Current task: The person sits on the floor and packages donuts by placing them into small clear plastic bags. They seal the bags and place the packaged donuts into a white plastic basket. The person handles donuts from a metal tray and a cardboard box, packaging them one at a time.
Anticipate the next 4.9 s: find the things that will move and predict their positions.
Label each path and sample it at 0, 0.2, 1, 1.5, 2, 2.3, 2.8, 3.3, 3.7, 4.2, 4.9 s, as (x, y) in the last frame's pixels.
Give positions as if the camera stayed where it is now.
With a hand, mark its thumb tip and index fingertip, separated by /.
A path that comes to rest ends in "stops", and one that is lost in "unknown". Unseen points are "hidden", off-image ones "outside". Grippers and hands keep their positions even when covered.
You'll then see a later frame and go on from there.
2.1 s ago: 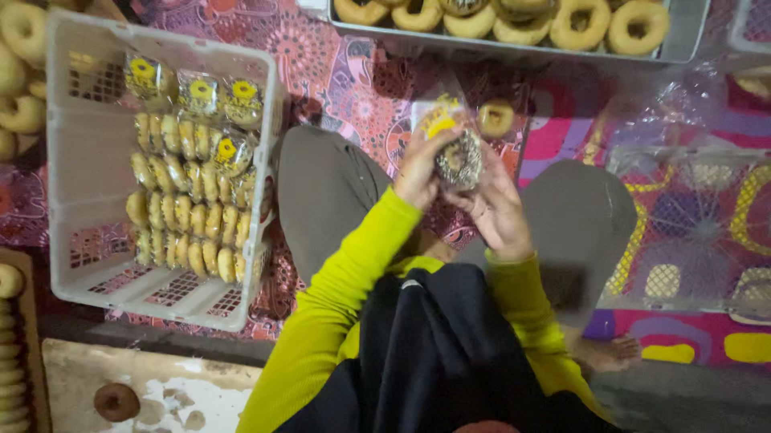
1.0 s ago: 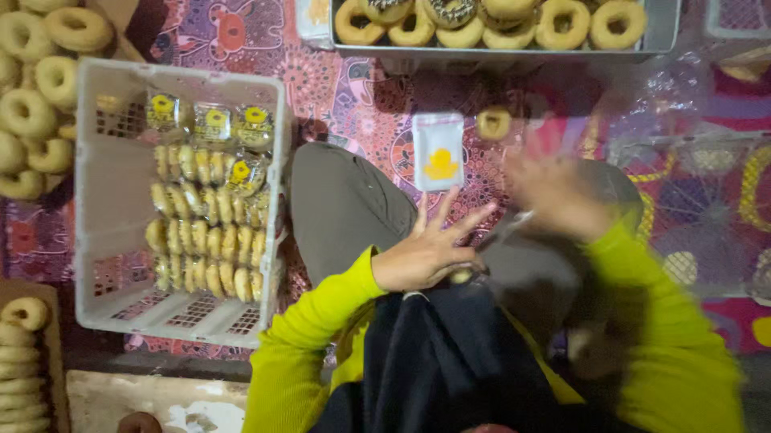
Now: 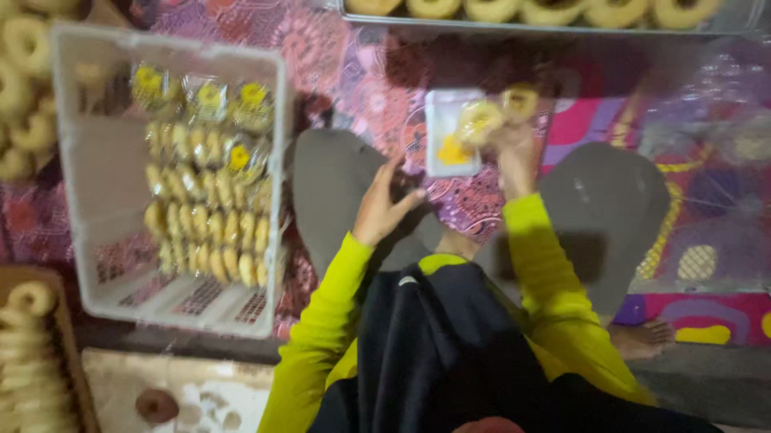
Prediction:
chocolate sprinkle donut: (479, 121) (517, 108) (532, 103) stops
clear bag with yellow label: (477, 121) (515, 108) (531, 103) stops
chocolate sprinkle donut: outside outside outside (494, 161) (492, 179) (482, 159) (487, 206) (429, 186) (391, 173) (506, 113) (542, 100)
clear bag with yellow label: hidden hidden (389, 111) (446, 73) (463, 107) (481, 131) (487, 195) (487, 258) (391, 172) (503, 112) (540, 100)
left hand: (417, 194)/(397, 156) (444, 168)/(429, 114) (368, 94)/(390, 84) (421, 84)/(454, 63) (434, 106)/(463, 86) (483, 138)/(477, 98) (469, 169)/(483, 157) (491, 276)/(500, 264) (366, 191)/(364, 187) (428, 181)/(409, 144) (445, 126)/(407, 90)
right hand: (487, 137)/(493, 115) (516, 105)/(533, 94) (555, 52)/(541, 0) (513, 149)/(489, 133) (515, 177)/(490, 145) (505, 181)/(498, 141) (506, 169)/(504, 154) (479, 274)/(462, 239) (420, 171)/(417, 161) (510, 122)/(520, 103) (444, 121)/(439, 124)

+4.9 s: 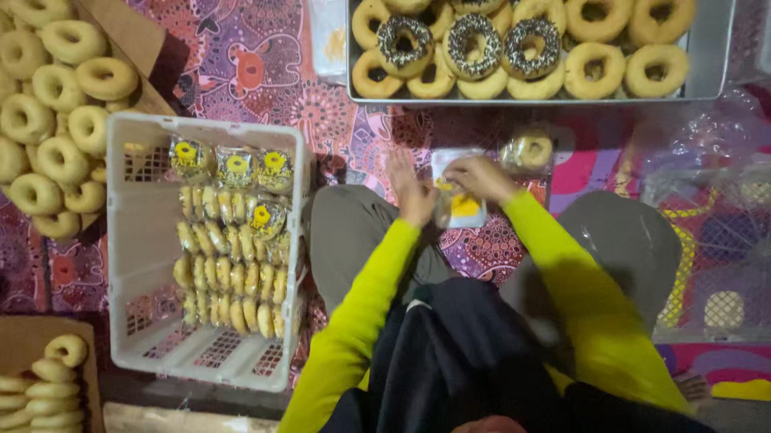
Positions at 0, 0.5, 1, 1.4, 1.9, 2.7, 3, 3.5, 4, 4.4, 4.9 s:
chocolate sprinkle donut: (520, 160) (520, 160) (520, 160) (520, 160) (520, 160) (520, 160) (520, 160) (520, 160) (520, 160) (520, 160) (497, 156)
clear bag with yellow label: (520, 159) (520, 159) (520, 159) (520, 159) (520, 159) (520, 159) (520, 159) (520, 159) (520, 159) (520, 159) (495, 155)
chocolate sprinkle donut: (530, 152) (530, 152) (530, 152) (530, 152) (530, 152) (530, 152) (530, 152) (445, 252) (186, 226) (247, 190) (235, 199)
clear bag with yellow label: (528, 152) (528, 152) (528, 152) (528, 152) (528, 152) (528, 152) (528, 152) (445, 252) (186, 226) (247, 190) (235, 199)
chocolate sprinkle donut: (532, 48) (549, 67) (415, 214) (439, 235) (467, 297) (398, 234) (516, 169) (463, 251) (190, 230) hidden hidden
clear bag with yellow label: (446, 195) (399, 155) (399, 199) (436, 236) (470, 292) (398, 237) (514, 169) (463, 251) (189, 232) hidden hidden
left hand: (445, 181)/(408, 150) (375, 157)/(397, 146) (406, 200)/(395, 183) (434, 228)/(403, 193) (468, 291)/(488, 277) (380, 254)/(375, 245) (488, 184)/(485, 170) (439, 264)/(424, 212) (175, 222)/(167, 219) (247, 180)/(190, 207) (330, 236)/(294, 228)
right hand: (443, 178)/(439, 180) (522, 96)/outside (409, 258)/(440, 188) (449, 229)/(439, 218) (526, 259)/(525, 235) (421, 235)/(422, 233) (524, 176)/(531, 165) (477, 244)/(451, 239) (410, 241)/(392, 245) (538, 160)/(570, 146) (492, 141)/(500, 139)

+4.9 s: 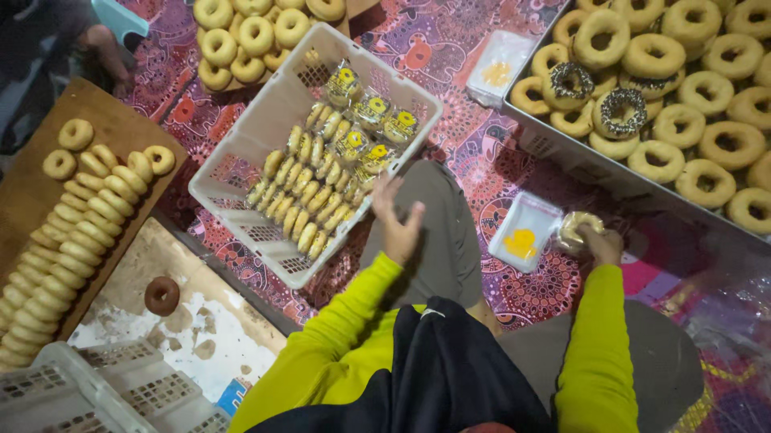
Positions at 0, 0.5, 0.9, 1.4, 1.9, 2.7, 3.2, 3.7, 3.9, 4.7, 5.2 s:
bagged donut with yellow label: (578, 236) (428, 264) (316, 131) (326, 131) stops
chocolate sprinkle donut: (582, 230) (423, 270) (316, 136) hidden hidden hidden hidden hidden hidden hidden hidden
clear bag with yellow label: (579, 230) (424, 270) (317, 136) hidden hidden hidden hidden hidden hidden hidden hidden
chocolate sprinkle donut: (620, 113) (620, 113) (620, 113) (620, 113) (620, 113) (620, 113) (620, 113) (620, 113) (641, 128) (582, 262) (535, 332)
clear bag with yellow label: hidden hidden hidden hidden hidden hidden (545, 238) (498, 152) (533, 147) (599, 259) (560, 331)
left hand: (419, 207)/(398, 183) (422, 245)/(428, 229) (317, 126)/(309, 113) (330, 161)/(324, 160) (354, 177)/(362, 181) (528, 232)/(519, 200) (511, 254)/(535, 209) (486, 144)/(508, 147) (503, 141)/(531, 141) (581, 254)/(577, 215) (540, 310)/(566, 318)
right hand: (579, 220)/(586, 224) (435, 294)/(420, 269) (457, 291)/(468, 260) (469, 266)/(472, 251) (373, 188)/(384, 166) (549, 238)/(584, 236) (530, 225)/(528, 224) (587, 157)/(632, 143) (608, 139)/(713, 108) (607, 247)/(609, 236) (558, 339)/(578, 286)

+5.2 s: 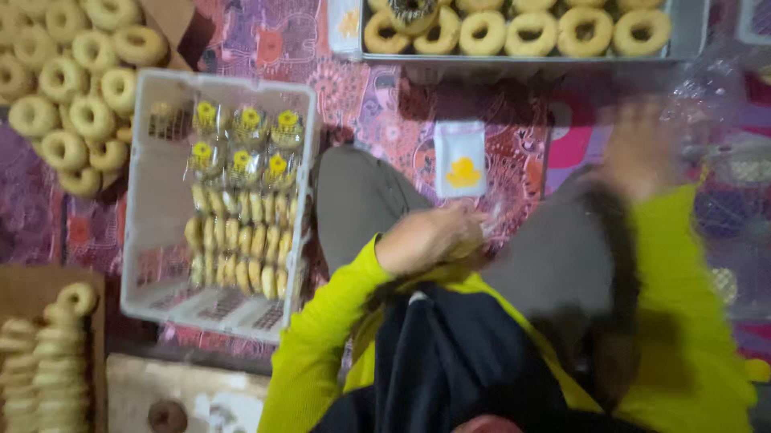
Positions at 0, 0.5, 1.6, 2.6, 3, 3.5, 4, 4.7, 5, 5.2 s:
chocolate sprinkle donut: (466, 242) (428, 244) (368, 205) (524, 128) stops
clear bag with yellow label: (472, 235) (416, 239) (362, 203) (524, 128) stops
chocolate sprinkle donut: (411, 8) (411, 8) (411, 8) (411, 8) (439, 25) (446, 116) (502, 197) (438, 257) (365, 190) (384, 218)
clear bag with yellow label: hidden hidden hidden (415, 145) (375, 97) (441, 105) (501, 185) (438, 256) (365, 193) (384, 220)
left hand: (464, 219)/(489, 213) (334, 186)/(357, 177) (348, 220)/(353, 218) (390, 135)/(398, 135) (343, 102)/(366, 84) (439, 120)/(432, 106) (479, 162)/(493, 154) (420, 221)/(434, 213) (353, 223)/(347, 224) (376, 238)/(372, 229)
right hand: (493, 234)/(487, 180) (421, 233)/(421, 221) (391, 202)/(396, 188) (427, 173)/(423, 148) (420, 56)/outside (461, 156)/(506, 102) (522, 168)/(517, 150) (444, 234)/(433, 224) (398, 207)/(397, 206) (402, 222)/(406, 216)

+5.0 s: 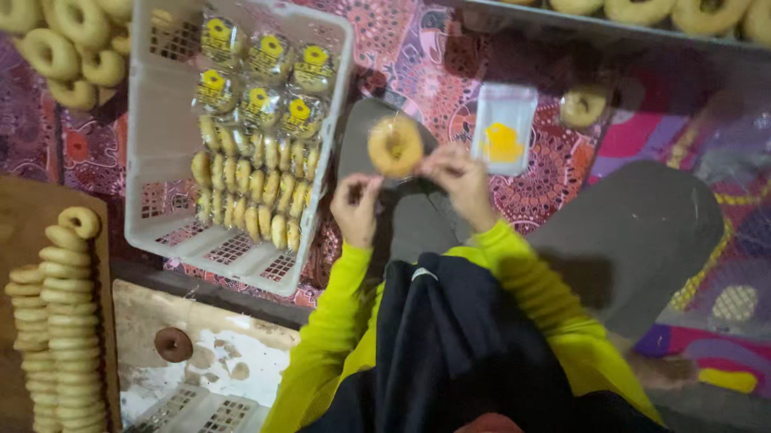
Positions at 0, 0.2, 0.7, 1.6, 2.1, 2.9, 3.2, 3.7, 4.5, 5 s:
chocolate sprinkle donut: (395, 146) (411, 176) (596, 90) (609, 91) stops
clear bag with yellow label: (395, 149) (413, 177) (593, 92) (606, 93) stops
chocolate sprinkle donut: outside outside outside outside (504, 61) (580, 206) (559, 256) (557, 231) (420, 171) (594, 86)
clear bag with yellow label: hidden hidden hidden (419, 67) (449, 36) (563, 183) (556, 239) (545, 228) (418, 174) (585, 89)
left hand: (379, 181)/(372, 181) (401, 198)/(397, 187) (479, 119)/(461, 81) (395, 68)/(415, 58) (420, 28)/(454, 16) (536, 134)/(552, 130) (535, 221)/(544, 209) (531, 223)/(551, 219) (400, 184)/(396, 178) (486, 158)/(477, 100)
right hand: (430, 170)/(430, 168) (431, 183)/(435, 177) (599, 81)/(648, 75) (459, 106)/(447, 78) (543, 58)/(515, 44) (591, 145)/(590, 127) (624, 178)/(624, 165) (592, 193)/(597, 181) (436, 177)/(440, 174) (568, 91)/(580, 73)

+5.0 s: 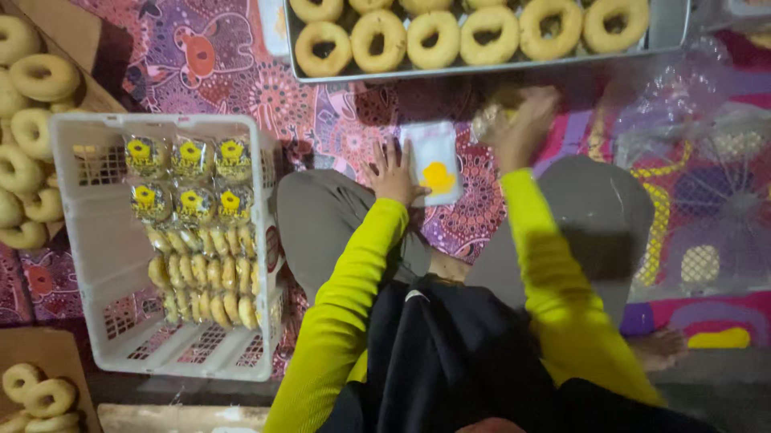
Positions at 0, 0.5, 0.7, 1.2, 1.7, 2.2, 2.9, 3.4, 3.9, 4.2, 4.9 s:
chocolate sprinkle donut: (504, 114) (524, 108) (524, 108) (524, 108) (524, 108) (524, 108) (524, 108) (524, 108) (474, 247) (253, 292) (254, 250)
clear bag with yellow label: (498, 118) (521, 111) (521, 111) (521, 111) (521, 111) (521, 111) (521, 111) (521, 111) (475, 247) (253, 292) (254, 250)
chocolate sprinkle donut: outside outside outside (445, 116) (448, 160) (491, 290) (402, 246) (464, 165) (484, 227) (265, 291) hidden
clear bag with yellow label: hidden (423, 171) (354, 151) (371, 127) (448, 161) (486, 279) (402, 242) (461, 169) (483, 225) (266, 288) hidden
left hand: (428, 194)/(406, 143) (418, 157)/(379, 128) (332, 136)/(355, 121) (331, 110)/(362, 92) (454, 168)/(462, 151) (465, 241)/(475, 229) (365, 234)/(371, 233) (437, 183)/(428, 167) (461, 258)/(446, 192) (280, 298)/(262, 269) (401, 195)/(378, 172)
right hand: (486, 119)/(492, 102) (421, 171)/(420, 162) (408, 153)/(382, 130) (476, 103)/(461, 77) (477, 206)/(498, 161) (493, 254)/(490, 236) (415, 218)/(409, 213) (475, 178)/(480, 158) (496, 219)/(475, 214) (433, 263)/(418, 253) (569, 135)/(565, 132)

